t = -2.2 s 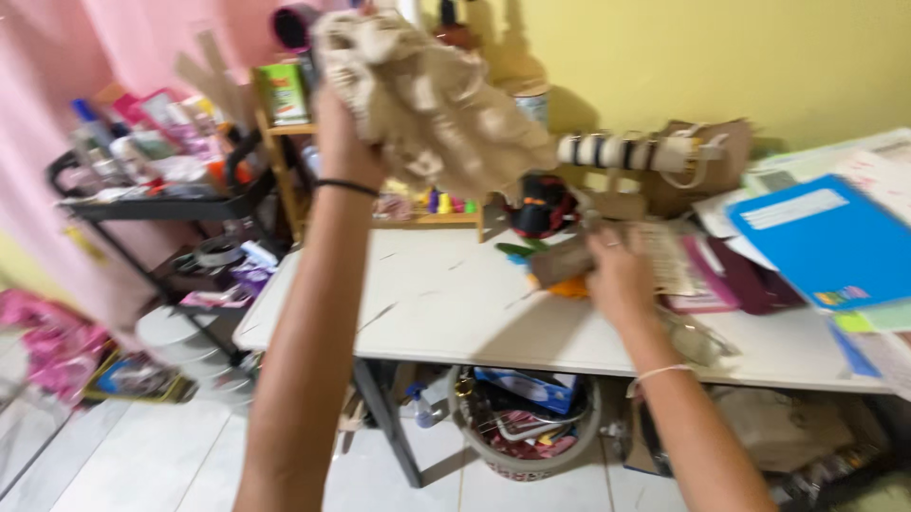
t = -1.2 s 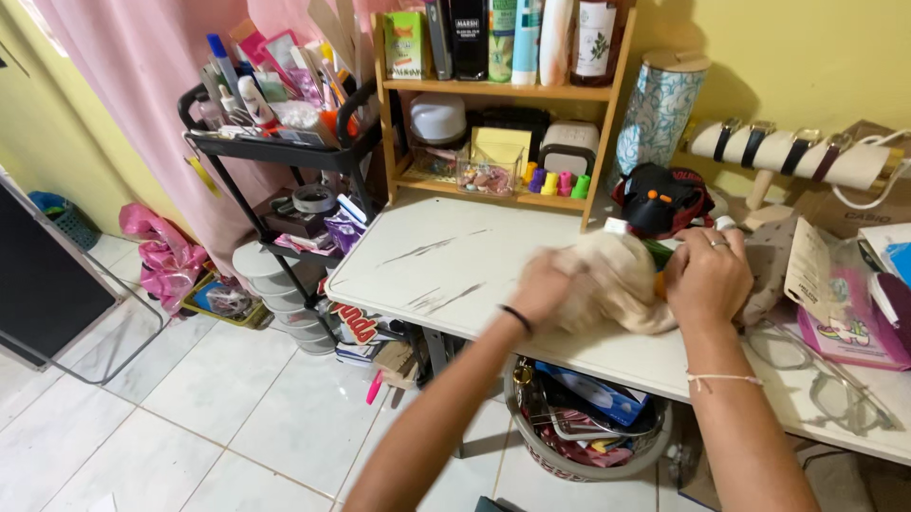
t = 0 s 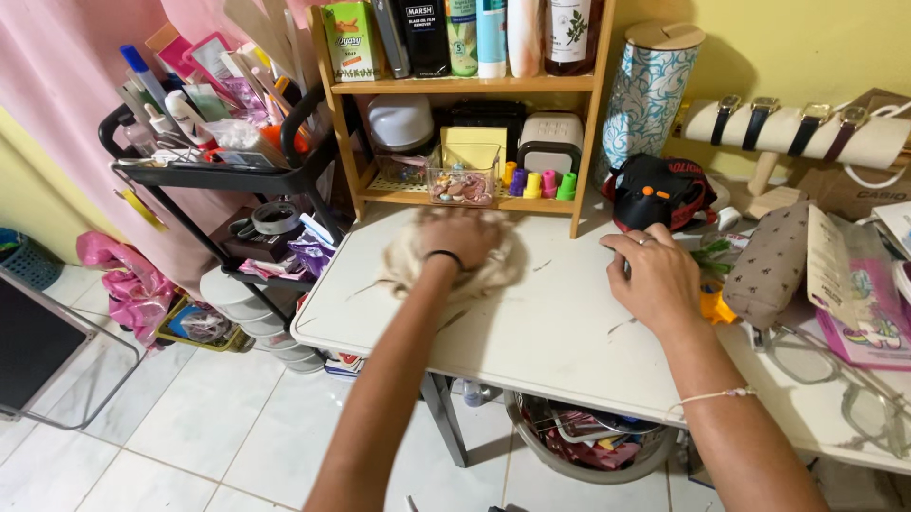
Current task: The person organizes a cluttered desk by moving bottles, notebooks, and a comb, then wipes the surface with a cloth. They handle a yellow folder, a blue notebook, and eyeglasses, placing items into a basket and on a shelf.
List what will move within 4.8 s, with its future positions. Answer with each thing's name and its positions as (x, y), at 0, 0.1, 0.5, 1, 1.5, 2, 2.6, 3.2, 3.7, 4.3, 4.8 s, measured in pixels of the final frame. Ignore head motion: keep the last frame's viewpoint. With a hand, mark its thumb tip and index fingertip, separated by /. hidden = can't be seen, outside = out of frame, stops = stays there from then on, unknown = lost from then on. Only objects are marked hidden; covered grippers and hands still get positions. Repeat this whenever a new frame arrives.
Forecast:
beige cloth: (453, 259) (485, 264) (550, 321) (388, 186) (425, 285) (354, 268) (374, 269) (582, 320) (391, 264) (576, 312) (666, 322)
left hand: (496, 231)/(475, 226) (536, 241)/(528, 223) (588, 287)/(596, 281) (352, 192)/(352, 192) (473, 278)/(459, 242) (380, 248)/(365, 227) (344, 231)/(332, 218) (586, 315)/(588, 272) (403, 232)/(376, 228) (609, 299)/(593, 279) (696, 261)/(651, 221)
right hand: (619, 259)/(607, 247) (621, 259)/(608, 247) (642, 253)/(627, 237) (677, 242)/(666, 232) (651, 252)/(642, 241) (647, 256)/(639, 252) (635, 263)/(627, 253) (651, 265)/(635, 248) (647, 263)/(636, 253) (676, 246)/(660, 230) outside

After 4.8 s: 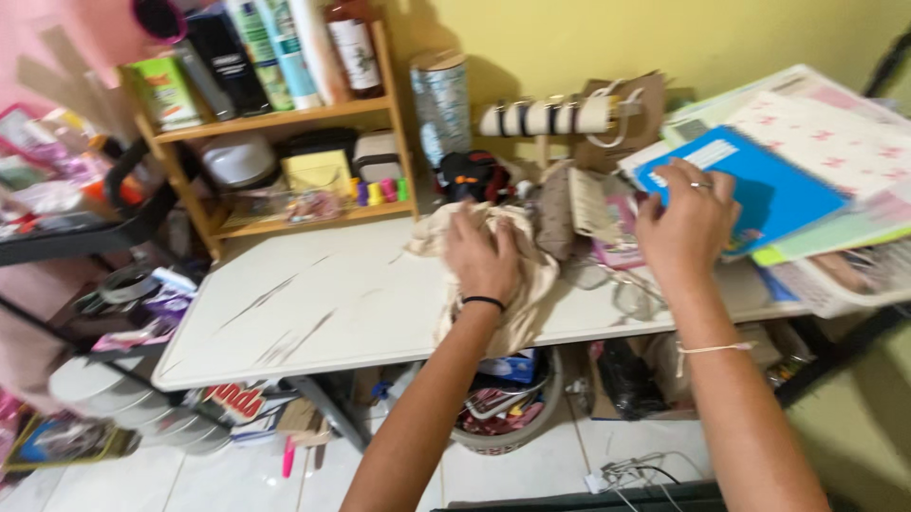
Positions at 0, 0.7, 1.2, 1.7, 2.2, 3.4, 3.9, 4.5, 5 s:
stack of papers with yellow folder: (811, 156) (839, 182) outside outside (669, 122) (529, 160) (509, 195) (265, 317) (288, 311)
blue spiral notebook: (747, 188) (729, 182) (710, 165) (733, 168) hidden (716, 172) (716, 172) (716, 172) hidden
left hand: (504, 221)/(467, 198) (689, 242)/(716, 196) (690, 221)/(692, 176) (744, 140)/(697, 123) (582, 134)/(520, 132) (449, 148)/(488, 135) (457, 205)/(467, 185) (277, 331)/(279, 319) (218, 340)/(231, 342)
right hand: (656, 196)/(658, 172) (880, 200)/(859, 197) outside outside (713, 182)/(716, 149) (560, 261)/(506, 228) (576, 167)/(576, 156) (361, 295)/(379, 247) (354, 362)/(363, 305)

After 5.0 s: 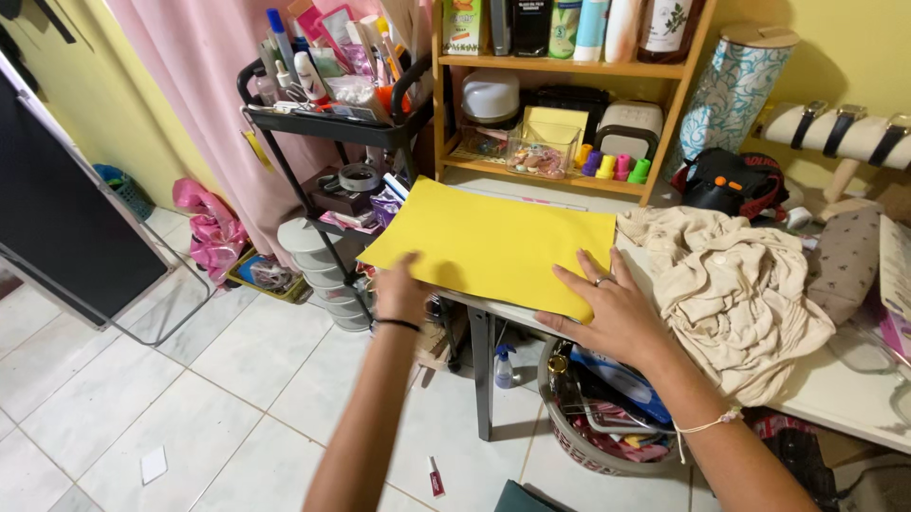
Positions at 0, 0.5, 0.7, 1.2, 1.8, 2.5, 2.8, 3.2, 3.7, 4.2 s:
left hand: (412, 250)/(416, 255) (389, 234)/(387, 235) (403, 221)/(402, 222) (402, 211)/(402, 211) (406, 218)/(407, 210) (404, 221)/(408, 212) (398, 233)/(403, 224) (413, 230)/(405, 219) (391, 276)/(407, 248) (389, 269)/(405, 246)
right hand: (538, 320)/(557, 270) (539, 326)/(559, 267) (538, 322)/(557, 266) (552, 321)/(568, 259) (557, 321)/(577, 259) (557, 321)/(573, 278) (569, 330)/(577, 292) (578, 330)/(583, 296) stops

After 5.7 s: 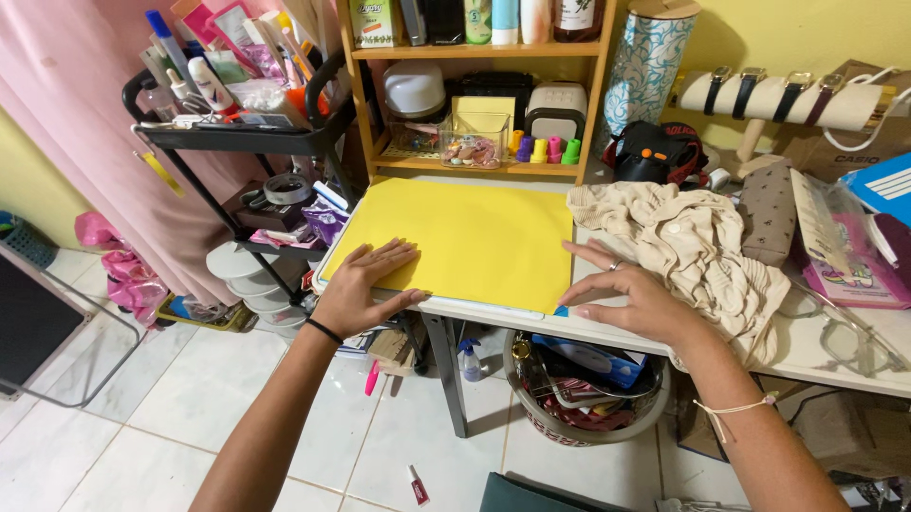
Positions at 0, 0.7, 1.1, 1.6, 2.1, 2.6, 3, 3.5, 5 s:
beige cloth: (690, 256) (690, 256) (690, 256) (684, 283) (686, 283) (677, 278) (687, 285) (691, 247) (669, 265)
blue spiral notebook: (883, 188) (883, 188) (883, 188) (883, 188) (883, 188) outside outside outside (848, 217)
left hand: (423, 299)/(413, 252) (446, 280)/(438, 225) (694, 250)/(685, 209) (717, 218)/(696, 196) (706, 204)/(702, 198) (700, 201)/(696, 194) (695, 185)/(694, 175) (671, 171)/(676, 150) (744, 148)/(726, 99)
right hand: (581, 319)/(568, 309) (592, 295)/(577, 288) (734, 235)/(733, 216) (756, 245)/(761, 227) (806, 246)/(813, 221) outside outside outside (855, 227)/(814, 212)

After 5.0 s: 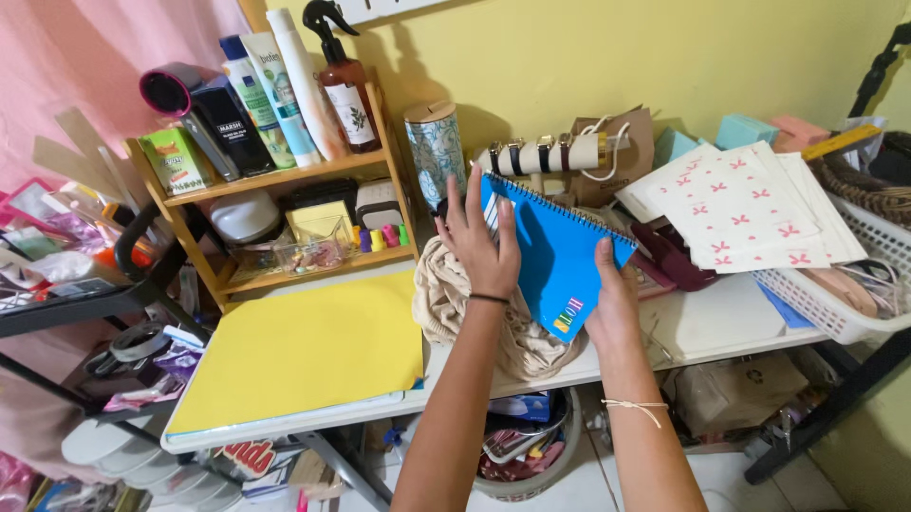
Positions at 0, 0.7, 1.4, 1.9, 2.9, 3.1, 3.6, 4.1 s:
blue spiral notebook: (548, 256) (550, 249) (545, 244) (555, 211) (324, 291) (292, 331) (269, 361) (250, 363)
left hand: (506, 204)/(479, 171) (476, 180)/(466, 162) (448, 185)/(458, 187) (507, 190)/(543, 189) (190, 300)/(227, 294) (198, 336)/(214, 330) (184, 379)/(182, 377) (326, 301)/(321, 295)
right hand: (607, 240)/(587, 233) (609, 241)/(584, 234) (613, 240)/(584, 234) (560, 259)/(565, 226) (381, 263)/(393, 247) (338, 287)/(346, 279) (339, 316)/(344, 291) (410, 281)/(406, 276)

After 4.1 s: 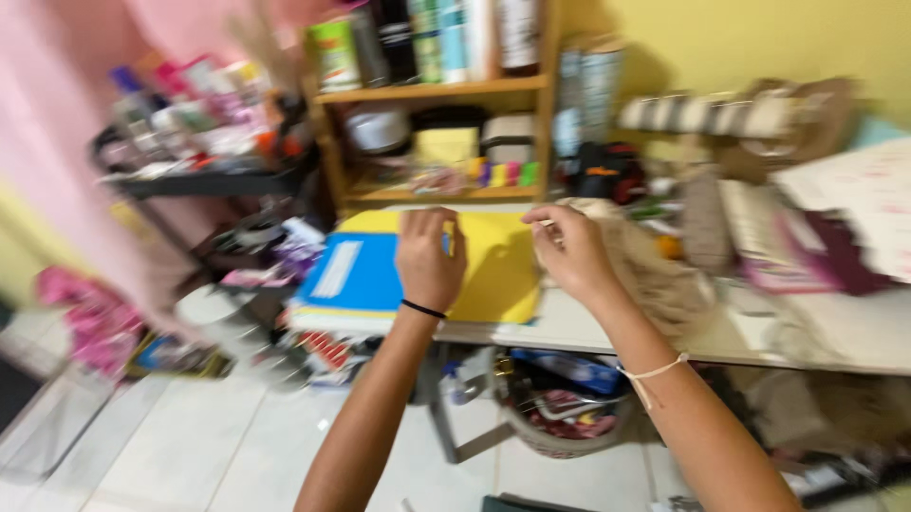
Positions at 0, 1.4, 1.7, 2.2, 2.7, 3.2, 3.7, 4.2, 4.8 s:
white sheets with pink bows: (861, 192) outside (687, 164) (638, 177) (628, 188) (616, 191) (624, 191) (777, 232) (842, 228)
clear-framed eyeglasses: (780, 330) (780, 330) (780, 330) (780, 330) (780, 330) (768, 317) (892, 316) (906, 289) (830, 270)
left hand: (454, 229)/(452, 222) (648, 216)/(640, 221) (597, 192)/(614, 211) (615, 202)/(598, 185) (602, 205)/(588, 188) (599, 202)/(575, 184) (604, 198)/(550, 171) (738, 219)/(698, 166) (765, 249)/(886, 223)
right hand: (534, 227)/(529, 222) outside (725, 193)/(690, 184) (662, 223)/(657, 201) (641, 231)/(645, 208) (741, 308)/(759, 307) (851, 295)/(848, 299) (870, 294)/(855, 285) (797, 263)/(769, 262)

